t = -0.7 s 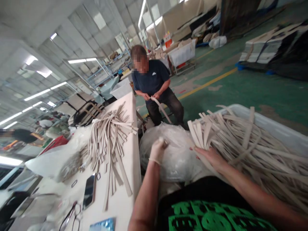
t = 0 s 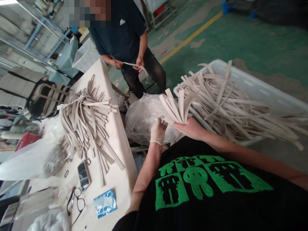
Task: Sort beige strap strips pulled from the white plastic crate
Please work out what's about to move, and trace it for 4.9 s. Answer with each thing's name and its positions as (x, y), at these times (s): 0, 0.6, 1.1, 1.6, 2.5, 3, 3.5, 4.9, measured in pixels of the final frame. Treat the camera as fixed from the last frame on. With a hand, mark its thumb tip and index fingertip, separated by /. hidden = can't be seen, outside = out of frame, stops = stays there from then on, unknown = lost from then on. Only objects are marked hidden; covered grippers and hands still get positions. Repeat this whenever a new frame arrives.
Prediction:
bundle of beige straps: (180, 112) (176, 113) (180, 113) (181, 114) (183, 110) (183, 113) (184, 116) (221, 116)
single beige strap: hidden hidden (170, 126) (178, 128) (182, 130) (184, 131) (176, 126) (167, 131)
left hand: (158, 117)/(161, 118) (163, 117)/(168, 119) (160, 116)/(164, 118) (165, 117)/(169, 117) (170, 117)/(173, 118) (169, 116)/(171, 117) (169, 115)/(171, 118) (137, 109)/(140, 106)

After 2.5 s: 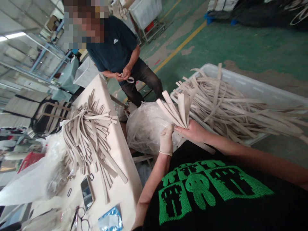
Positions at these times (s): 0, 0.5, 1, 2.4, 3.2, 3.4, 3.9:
bundle of beige straps: (180, 116) (181, 118) (182, 121) (217, 119) (194, 107) (202, 98) (202, 93)
single beige strap: (181, 135) (184, 136) (175, 132) (167, 138) (194, 147) (193, 147) (198, 144)
left hand: (168, 124)/(172, 124) (167, 123)/(170, 123) (167, 122)/(170, 124) (136, 119)/(138, 115) (193, 127)/(193, 126) (196, 128)/(197, 133) (208, 124)/(209, 128)

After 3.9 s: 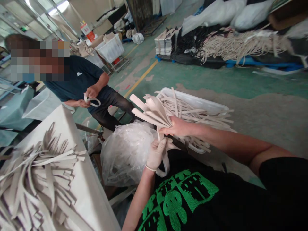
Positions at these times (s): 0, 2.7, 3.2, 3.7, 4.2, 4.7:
bundle of beige straps: (158, 116) (180, 126) (193, 127) (213, 128) (158, 140) (143, 149)
left hand: (168, 140)/(171, 142) (138, 174)/(138, 171) (139, 173)/(139, 171) (137, 174)/(138, 171) (135, 165)/(132, 161) (136, 151)/(142, 152)
right hand: (160, 130)/(165, 132) (185, 129)/(187, 129) unknown

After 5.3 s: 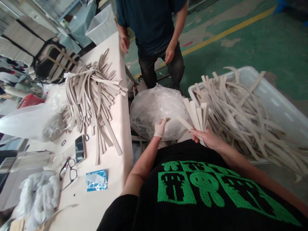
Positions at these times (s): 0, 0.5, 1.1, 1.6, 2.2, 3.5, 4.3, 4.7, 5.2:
bundle of beige straps: (199, 119) (203, 120) (202, 111) (203, 105) (212, 108) (203, 98) (195, 85) (209, 94) (205, 117)
left hand: (166, 118)/(169, 119) (152, 119)/(154, 123) (170, 118)/(171, 125) (181, 123)/(179, 121) unknown
right hand: (189, 130)/(189, 133) (192, 130)/(193, 133) (193, 120)/(187, 122) (194, 125)/(194, 129) (197, 121)/(194, 123) (186, 118)/(188, 118) (179, 100)/(182, 101) (191, 107)/(191, 112) (191, 132)/(193, 137)

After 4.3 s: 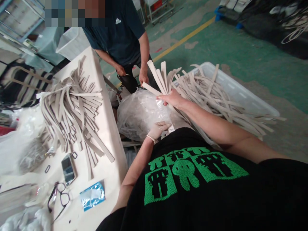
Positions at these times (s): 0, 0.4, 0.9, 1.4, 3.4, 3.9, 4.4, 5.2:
bundle of beige straps: (165, 83) (176, 88) (178, 108) (180, 106) (181, 106) (194, 104) (209, 103) (200, 105)
left hand: (173, 125)/(172, 126) (154, 112)/(156, 116) (152, 107)/(153, 110) (153, 109)/(154, 111) (164, 109)/(166, 111) unknown
right hand: (156, 98)/(159, 98) (166, 102)/(167, 106) (171, 122)/(174, 127) (172, 122)/(174, 126) (174, 120)/(175, 123) unknown

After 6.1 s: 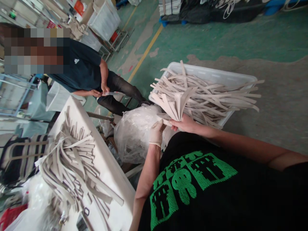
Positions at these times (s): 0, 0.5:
left hand: (162, 119)/(164, 120) (162, 126)/(170, 130)

